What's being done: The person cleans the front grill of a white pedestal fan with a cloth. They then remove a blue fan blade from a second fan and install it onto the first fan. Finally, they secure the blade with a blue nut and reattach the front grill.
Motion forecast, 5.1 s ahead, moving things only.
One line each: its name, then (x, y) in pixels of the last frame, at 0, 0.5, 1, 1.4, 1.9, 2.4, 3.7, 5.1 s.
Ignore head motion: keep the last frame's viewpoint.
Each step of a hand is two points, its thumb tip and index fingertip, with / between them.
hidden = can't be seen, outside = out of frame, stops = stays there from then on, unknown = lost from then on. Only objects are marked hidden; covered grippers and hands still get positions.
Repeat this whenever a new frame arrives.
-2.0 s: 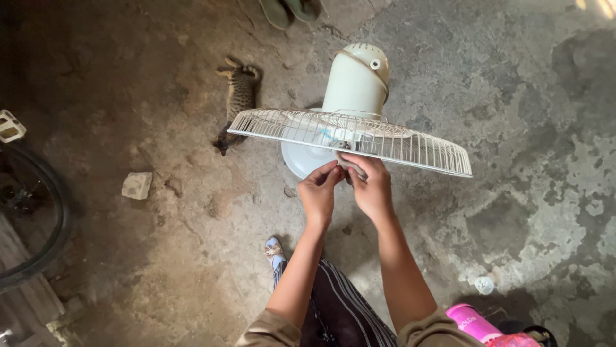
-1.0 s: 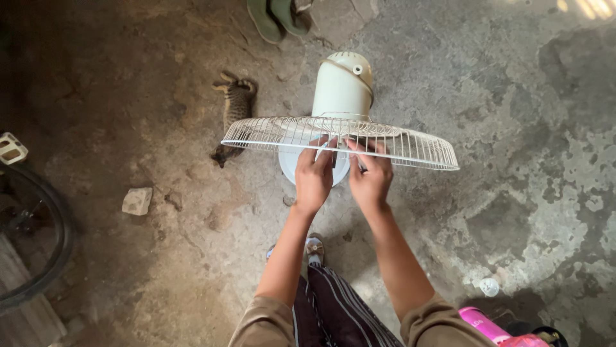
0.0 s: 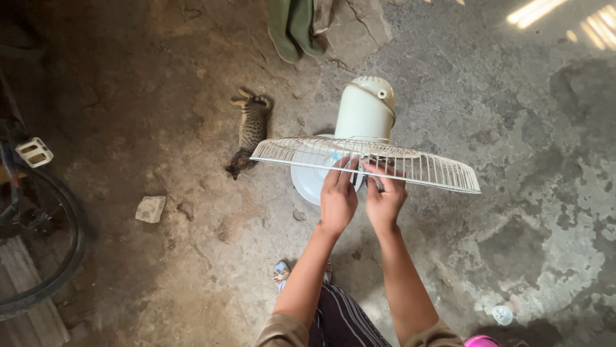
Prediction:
brown cleaning cloth: (375, 179) (387, 183) (358, 174) (349, 180) (345, 195) (332, 201) (340, 176) (340, 173)
left hand: (346, 183)/(355, 157) (342, 187)/(356, 157) (344, 188)/(356, 159) (345, 188)/(357, 160) (332, 200)/(338, 172) (335, 198)/(323, 181) (342, 174)/(343, 160) (345, 179)/(349, 164)
right hand: (371, 177)/(367, 167) (382, 178)/(388, 169) (359, 167)/(352, 167) (344, 181)/(338, 173) (350, 195)/(342, 182) (353, 222)/(349, 205) (373, 186)/(363, 163) (373, 189)/(364, 164)

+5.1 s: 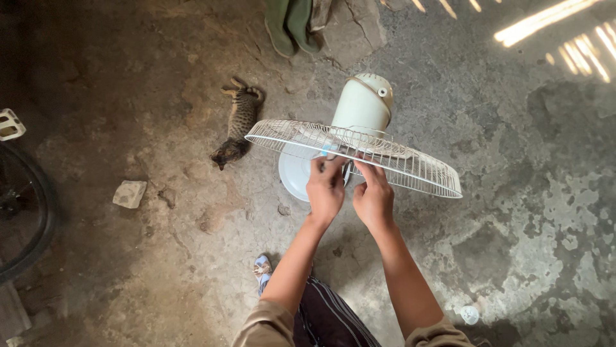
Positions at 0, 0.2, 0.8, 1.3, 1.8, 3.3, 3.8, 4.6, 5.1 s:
left hand: (338, 172)/(343, 157) (341, 171)/(351, 150) (341, 174)/(344, 149) (344, 171)/(344, 153) (345, 178)/(349, 158) (339, 165)/(336, 155) (337, 161)/(337, 155) (328, 163)/(327, 159) (330, 153)/(329, 152)
right hand: (364, 183)/(358, 158) (367, 183)/(364, 161) (368, 180)/(366, 161) (367, 181)/(364, 164) (369, 178)/(365, 163) (372, 175)/(367, 157) (371, 171)/(366, 160) stops

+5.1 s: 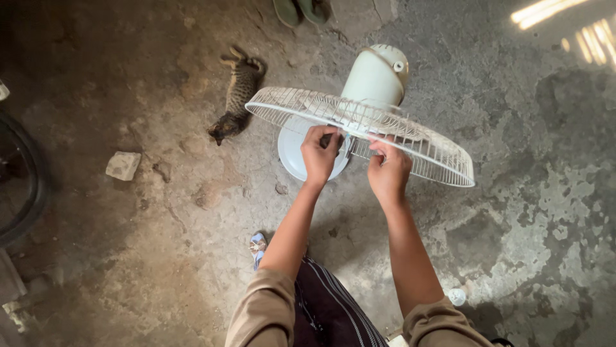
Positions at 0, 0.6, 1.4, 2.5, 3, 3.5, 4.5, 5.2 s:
brown cleaning cloth: (329, 142) (322, 144) (317, 141) (333, 177) (365, 178) (356, 152) (361, 159) (362, 179)
left hand: (337, 133)/(335, 131) (352, 145)/(358, 139) (348, 144)/(352, 139) (327, 161)/(325, 160) (344, 168)/(342, 159) (337, 159)/(363, 134) (328, 158)/(354, 128) (332, 156)/(355, 131)
right hand: (379, 153)/(375, 145) (378, 153)/(374, 144) (379, 153)/(373, 138) (363, 168)/(371, 156) (377, 176)/(381, 168) (370, 155)/(366, 142) (374, 158)/(377, 148) (377, 170)/(369, 160)

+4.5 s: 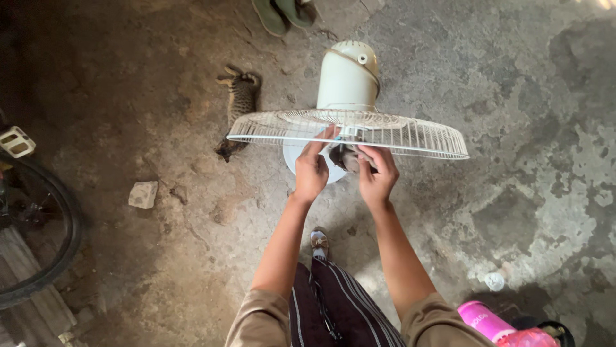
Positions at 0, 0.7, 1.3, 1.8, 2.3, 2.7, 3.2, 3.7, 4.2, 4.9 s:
brown cleaning cloth: (347, 157) (355, 177) (348, 155) (348, 150) (361, 133) (364, 140) (385, 146) (398, 143) (378, 148) (377, 142)
left hand: (314, 162)/(333, 128) (318, 158)/(335, 131) (320, 162)/(334, 131) (320, 164)/(333, 133) (326, 164)/(332, 134) (326, 163)/(342, 137) (327, 168)/(344, 134) stops
right hand: (361, 154)/(361, 144) (369, 165)/(360, 156) (359, 157)/(352, 138) (363, 149)/(365, 138) (367, 148)/(356, 144) (366, 149)/(362, 139) (388, 164)/(379, 159) (382, 139)/(387, 136) (383, 153)/(382, 152) (375, 143)/(380, 134)

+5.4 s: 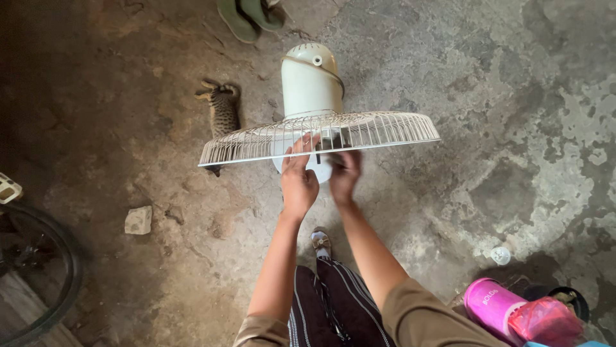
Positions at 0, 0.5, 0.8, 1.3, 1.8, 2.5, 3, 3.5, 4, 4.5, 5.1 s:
brown cleaning cloth: (333, 147) (376, 136) (351, 147) (340, 192) (326, 244) (285, 273) outside outside outside outside outside
left hand: (303, 176)/(316, 137) (302, 173)/(314, 139) (302, 174)/(312, 139) (302, 176)/(313, 145) (314, 247)/(307, 227) (262, 299)/(254, 309) outside outside outside outside outside
right hand: (332, 157)/(334, 149) (367, 140)/(364, 131) (342, 145)/(340, 141) (290, 177)/(288, 161) (337, 239)/(327, 227) (288, 290)/(270, 276) outside outside outside outside outside

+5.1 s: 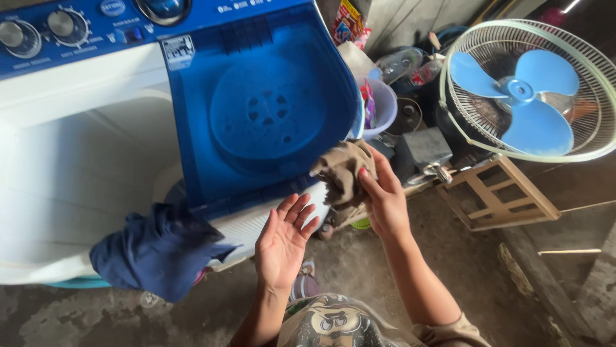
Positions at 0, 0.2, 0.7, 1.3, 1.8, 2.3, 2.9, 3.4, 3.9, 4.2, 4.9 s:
brown cleaning cloth: (344, 173) (316, 141) (289, 138) (286, 138) (286, 138) hidden hidden hidden hidden hidden hidden
blue three-wing fan blade: (519, 91) (519, 91) (519, 91) (519, 91) (519, 91) (519, 91) (517, 92) (522, 90) (545, 83) (582, 100) (605, 188)
left hand: (271, 212)/(295, 197) (244, 194)/(269, 175) (238, 169)/(263, 150) (336, 161)/(364, 154) (434, 144)/(454, 143) (499, 118)/(513, 121) (518, 106)/(530, 116) (521, 105)/(534, 113) (523, 113)/(529, 114) (531, 106)/(532, 102) (543, 158)/(542, 155)
right hand: (362, 168)/(359, 145) (334, 133)/(332, 110) (292, 147)/(301, 110) (413, 162)/(421, 149) (504, 168)/(506, 167) (573, 135)/(579, 127) (551, 125)/(567, 111) (573, 114)/(561, 117) (600, 122)/(590, 118) outside outside

